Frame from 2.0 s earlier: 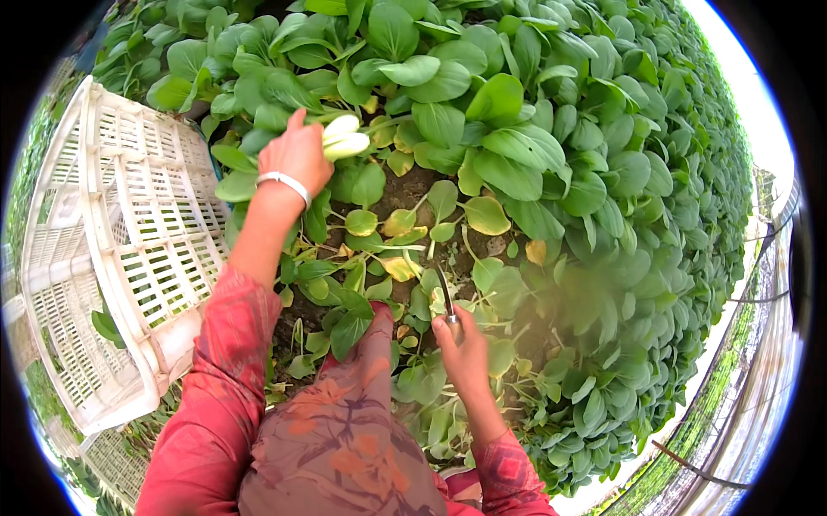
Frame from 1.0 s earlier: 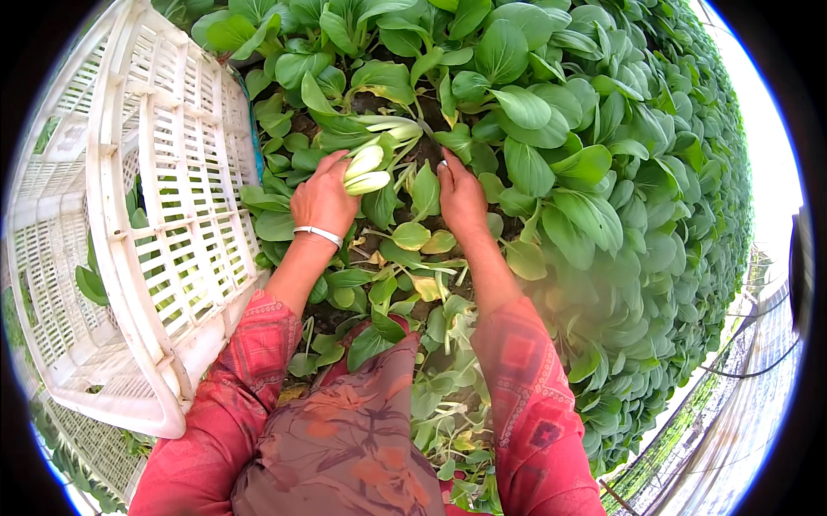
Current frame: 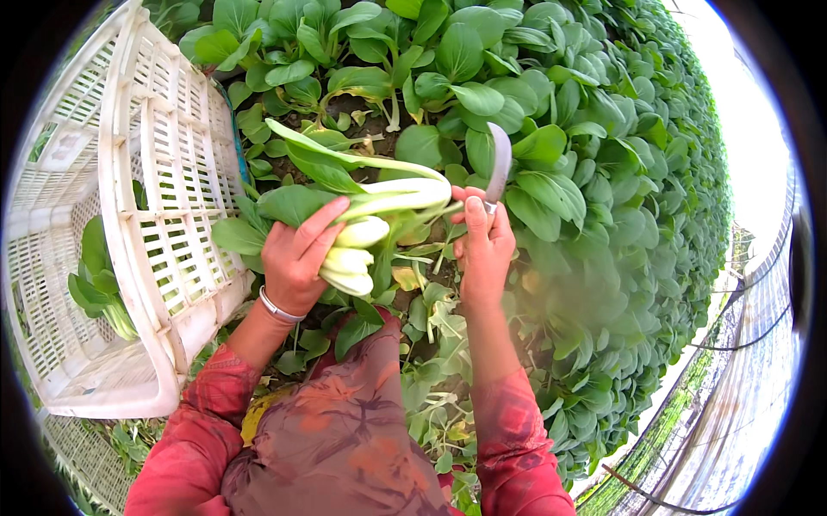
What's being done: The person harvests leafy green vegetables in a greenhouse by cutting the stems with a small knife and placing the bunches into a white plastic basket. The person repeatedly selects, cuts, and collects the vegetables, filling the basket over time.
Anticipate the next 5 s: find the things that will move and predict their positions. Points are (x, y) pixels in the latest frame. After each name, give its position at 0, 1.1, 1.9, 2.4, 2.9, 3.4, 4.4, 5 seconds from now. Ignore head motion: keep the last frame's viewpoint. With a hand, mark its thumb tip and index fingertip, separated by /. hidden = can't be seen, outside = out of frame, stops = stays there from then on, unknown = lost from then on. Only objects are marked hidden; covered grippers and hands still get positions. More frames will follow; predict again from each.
small curved knife: (498, 170) (757, 415) hidden (592, 371) hidden hidden (503, 464) (492, 426)
bunch of bok choy: (323, 226) (454, 465) (67, 435) hidden (30, 252) (204, 128) hidden hidden
left hand: (334, 239)/(338, 220) (454, 484)/(523, 411) unknown
right hand: (469, 200)/(468, 194) (539, 494)/(598, 444) (697, 430)/(671, 375) (567, 399)/(561, 380) (529, 424)/(524, 425) (511, 469)/(506, 468) (484, 470)/(474, 470) (478, 443)/(474, 436)

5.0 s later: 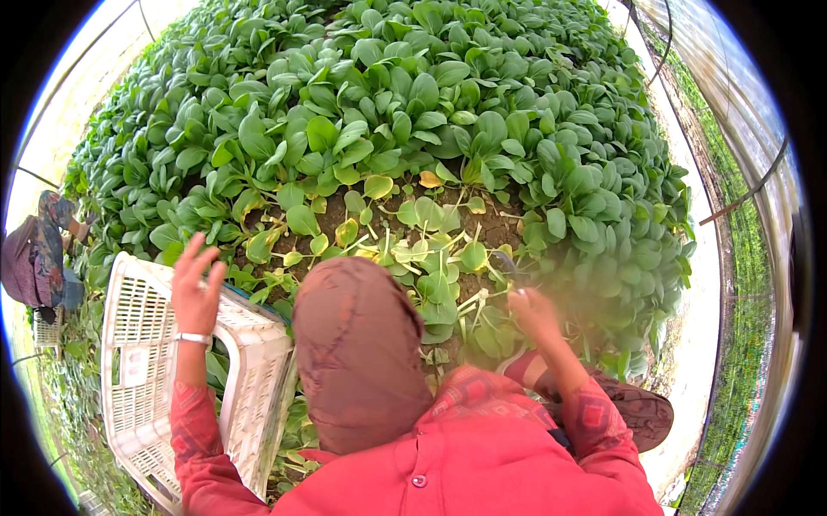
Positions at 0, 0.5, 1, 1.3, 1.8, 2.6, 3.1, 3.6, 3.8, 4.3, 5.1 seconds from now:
small curved knife: (508, 273) (470, 260) (448, 229) (447, 219) (453, 226) (375, 194) (365, 182) (377, 180) (398, 168) (412, 187) (356, 179)
bunch of bok choy: hidden hidden (342, 152) (342, 152) (342, 152) (324, 147) (314, 149) (325, 145) (335, 148) (348, 170) (307, 177)
left hand: (218, 267)/(213, 253) (235, 299)/(224, 291) (393, 239)/(400, 229) (400, 311)/(401, 307) (401, 202)/(398, 200) (343, 176)/(341, 168) (336, 171)/(332, 173) (329, 170)/(330, 166) (338, 183)/(341, 174) (366, 216)/(384, 191) (317, 206)/(316, 194)
right hand: (511, 294)/(511, 295) (471, 281)/(472, 271) (450, 249)/(452, 238) (450, 239)/(451, 231) (449, 247)/(454, 238) (380, 215)/(383, 203) (365, 204)/(370, 193) (376, 196)/(382, 189) (379, 180)/(381, 182) (386, 208)/(391, 209) (364, 195)/(366, 185)

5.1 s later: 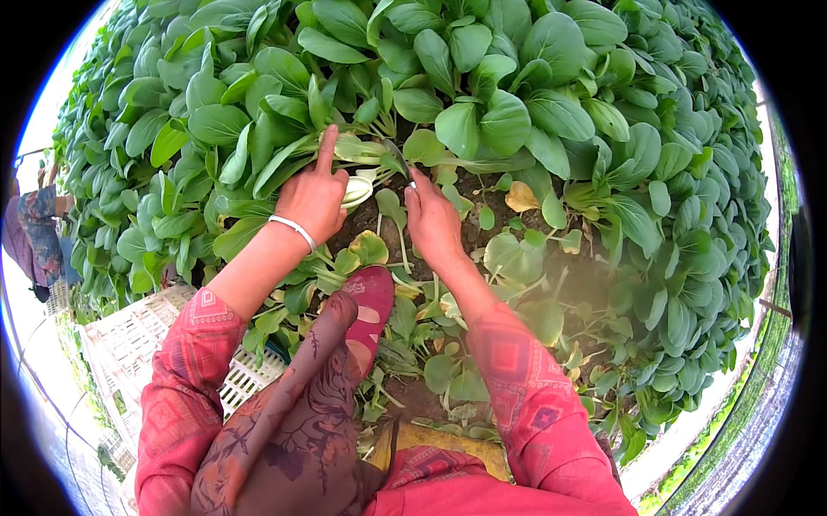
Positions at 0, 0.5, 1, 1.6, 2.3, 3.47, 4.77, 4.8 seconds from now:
small curved knife: (401, 161) (400, 162) (467, 177) (468, 204) (552, 266) (410, 152) (636, 228) (634, 225)
bunch of bok choy: (304, 200) (294, 223) (301, 226) (326, 277) (444, 333) (309, 149) (434, 171) (439, 173)
left hand: (333, 207)/(331, 187) (331, 229)/(334, 196) (339, 253)/(345, 218) (367, 276)/(387, 256) (435, 324)/(491, 269) (338, 148)/(338, 144) (351, 153)/(374, 112) (353, 154)/(378, 114)
right hand: (411, 192)/(415, 171) (410, 190)/(413, 173) (445, 201)/(441, 199) (442, 230)/(436, 234) (483, 308)/(508, 283) (416, 187)/(422, 166) (605, 251)/(602, 243) (604, 247)/(601, 242)

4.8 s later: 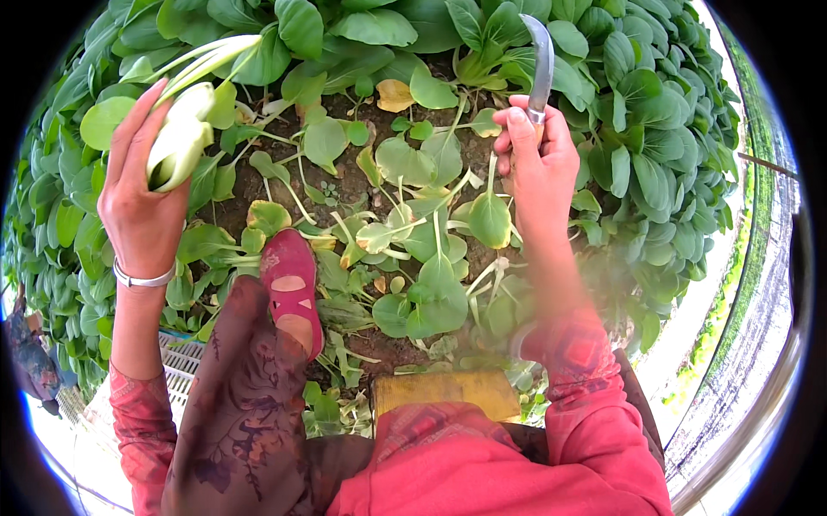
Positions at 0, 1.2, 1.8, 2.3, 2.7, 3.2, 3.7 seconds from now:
small curved knife: (541, 71) (296, 140) (222, 129) (243, 135) (331, 104) (298, 134) (211, 146)
bunch of bok choy: (165, 126) (174, 187) (150, 197) (148, 201) (206, 240) (204, 237) (147, 218)
left hand: (176, 144)/(170, 99) (194, 175)/(204, 134) (166, 182)/(169, 176) (164, 193)/(170, 172) (242, 259)/(240, 222) (249, 250)/(216, 171) (162, 209)/(164, 185)
right hand: (510, 109)/(508, 106) (294, 175)/(307, 157) (232, 150)/(235, 130) (244, 153)/(246, 133) (304, 156)/(318, 125) (267, 205)/(277, 204) (224, 173)/(227, 149)

